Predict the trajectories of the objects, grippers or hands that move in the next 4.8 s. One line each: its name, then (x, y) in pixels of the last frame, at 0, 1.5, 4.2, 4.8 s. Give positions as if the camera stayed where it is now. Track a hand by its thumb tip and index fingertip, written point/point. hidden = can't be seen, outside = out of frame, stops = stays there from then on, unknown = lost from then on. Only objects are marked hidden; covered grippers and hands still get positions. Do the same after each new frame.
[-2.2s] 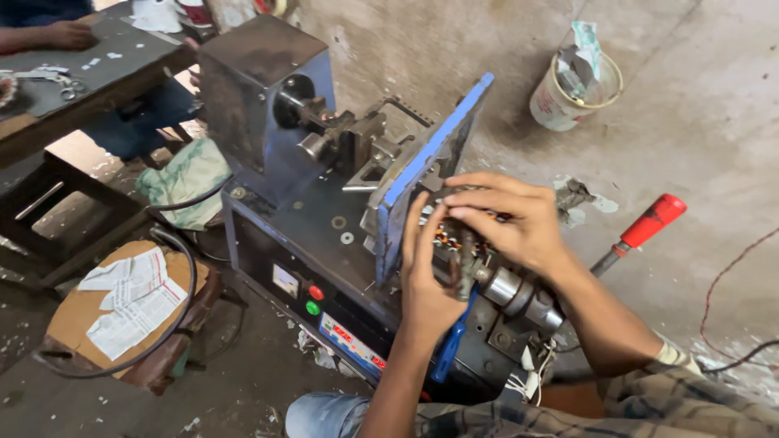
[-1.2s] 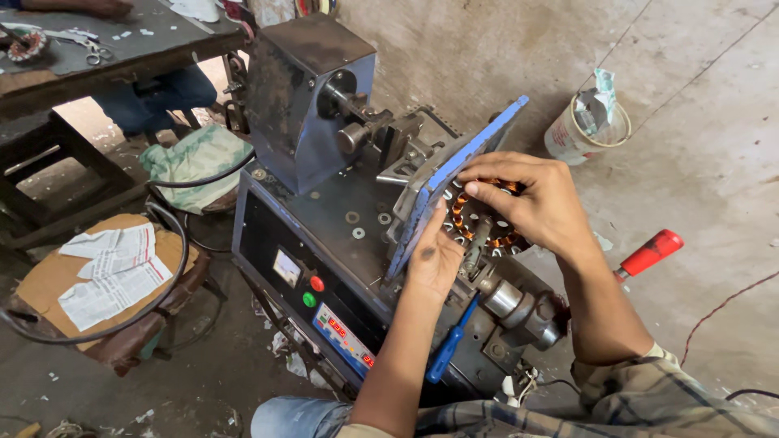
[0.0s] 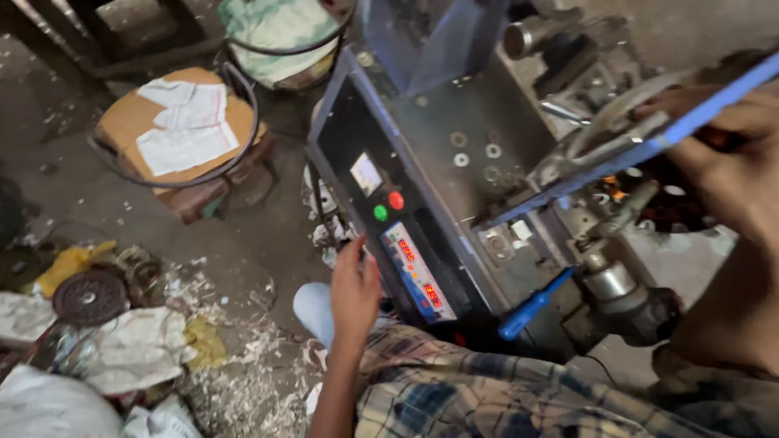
copper-wound fan stator with steel shaft: (651, 189) (647, 189) (656, 179) (675, 186)
left hand: (376, 257)/(369, 236) (560, 217)/(571, 197) (637, 157)/(658, 136) (600, 205)/(651, 130)
right hand: (652, 125)/(650, 108) (654, 149)/(653, 118) unknown

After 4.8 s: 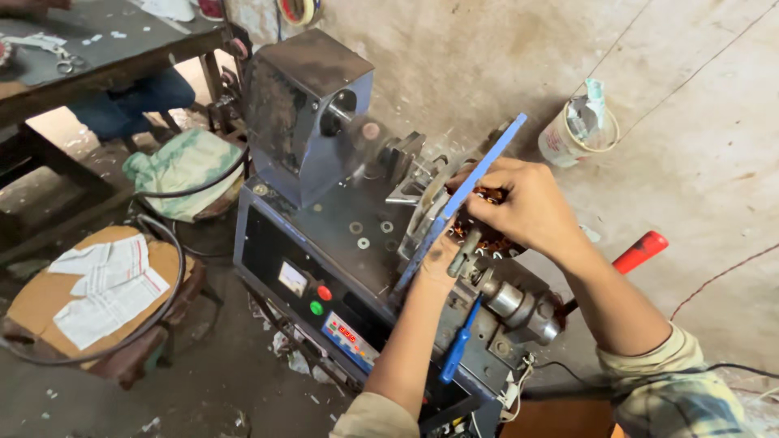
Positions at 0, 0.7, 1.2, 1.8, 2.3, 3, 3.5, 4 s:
copper-wound fan stator with steel shaft: (483, 225) (502, 215) (499, 214) (502, 217) (490, 217) (497, 215) stops
left hand: (445, 253)/(466, 188) (465, 197)/(465, 184) (472, 211)/(467, 187) (465, 202)/(465, 180) (452, 203)/(457, 190) (470, 204)/(473, 186) (458, 198)/(457, 185) (461, 195)/(464, 183)
right hand: (473, 202)/(459, 182) (495, 192)/(488, 179) (489, 190)/(484, 176) (493, 191)/(486, 179) (486, 191)/(481, 174) stops

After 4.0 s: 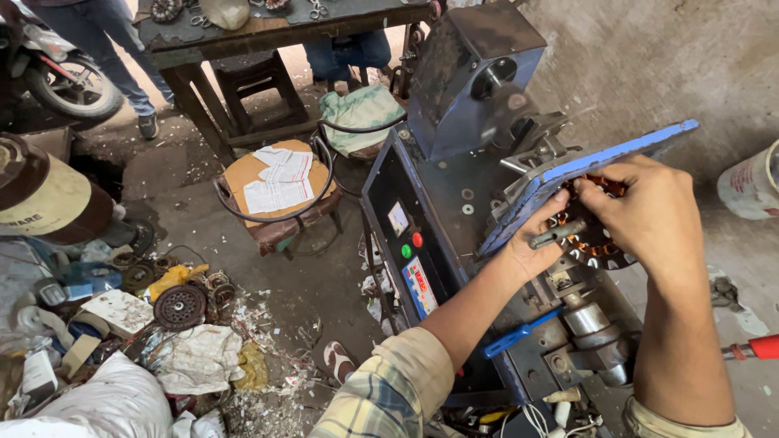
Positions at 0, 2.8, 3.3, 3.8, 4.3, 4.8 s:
left hand: (564, 194)/(575, 186) (568, 203)/(586, 195) (579, 214)/(582, 192) (573, 201)/(575, 191) (576, 212)/(580, 196) (549, 221)/(582, 196)

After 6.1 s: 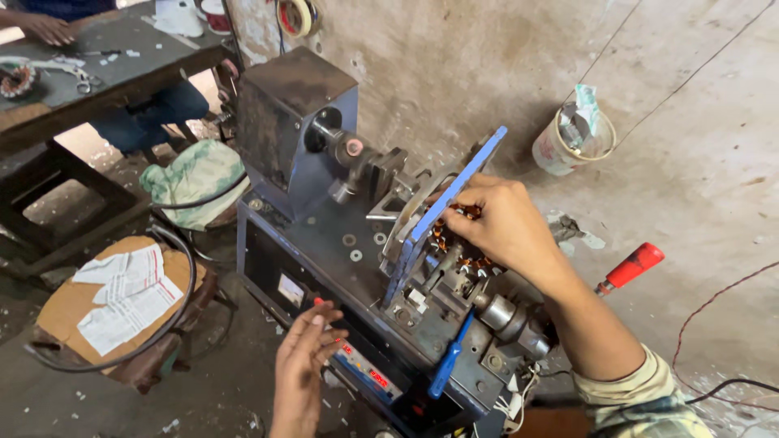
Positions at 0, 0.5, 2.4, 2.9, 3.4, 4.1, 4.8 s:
copper-wound fan stator with steel shaft: (465, 241) (470, 243) hidden hidden hidden (482, 236) (485, 233)
left hand: (318, 318)/(331, 305) (324, 219)/(332, 206) outside outside (459, 259)/(428, 230) (473, 259)/(452, 226) (464, 258)/(456, 237)

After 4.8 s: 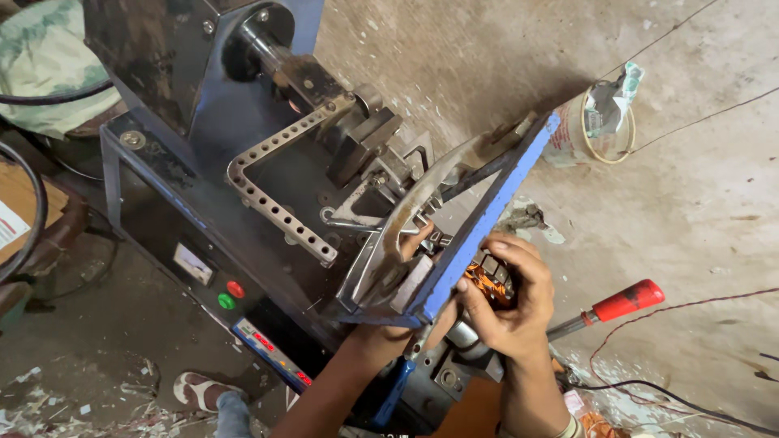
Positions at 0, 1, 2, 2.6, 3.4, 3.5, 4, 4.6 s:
copper-wound fan stator with steel shaft: (481, 274) (482, 270) (490, 303) (485, 289) (480, 299) (482, 304) (490, 305) (485, 315)
left hand: (445, 300)/(443, 277) (450, 284)/(444, 260) (452, 340)/(422, 274) (411, 274)/(430, 230) (410, 340)/(433, 246) (407, 350)/(430, 299) (243, 341)/(223, 318) (220, 358)/(220, 337)
right hand: (461, 279)/(500, 248) (467, 278)/(518, 241) (480, 290)/(489, 259) (485, 296)/(480, 255) (471, 286)/(471, 248) (470, 282)/(471, 246) (465, 277)/(457, 241) (468, 295)/(467, 259)

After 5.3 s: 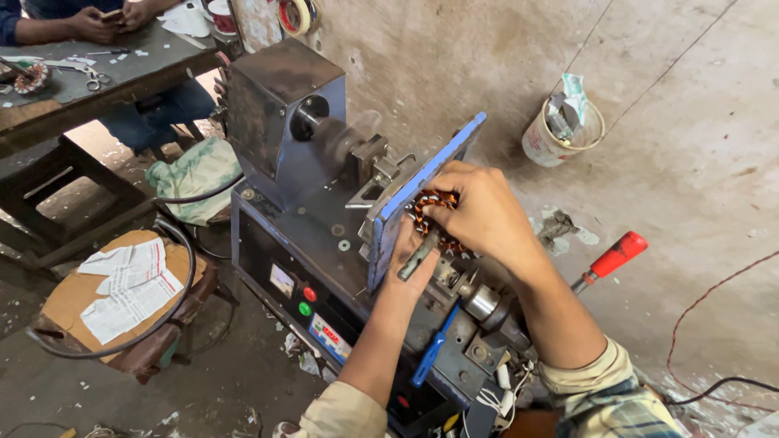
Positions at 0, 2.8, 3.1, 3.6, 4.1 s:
copper-wound fan stator with steel shaft: (443, 223) (404, 234) (419, 224) (435, 221) (440, 218)
left hand: (406, 207)/(423, 189) (362, 220)/(389, 207) (393, 226)/(415, 210) (397, 215)/(421, 190) (423, 217)/(425, 188)
right hand: (430, 210)/(420, 191) (390, 221)/(393, 222) (405, 218)/(398, 200) (421, 209)/(410, 187) (428, 202)/(413, 178)

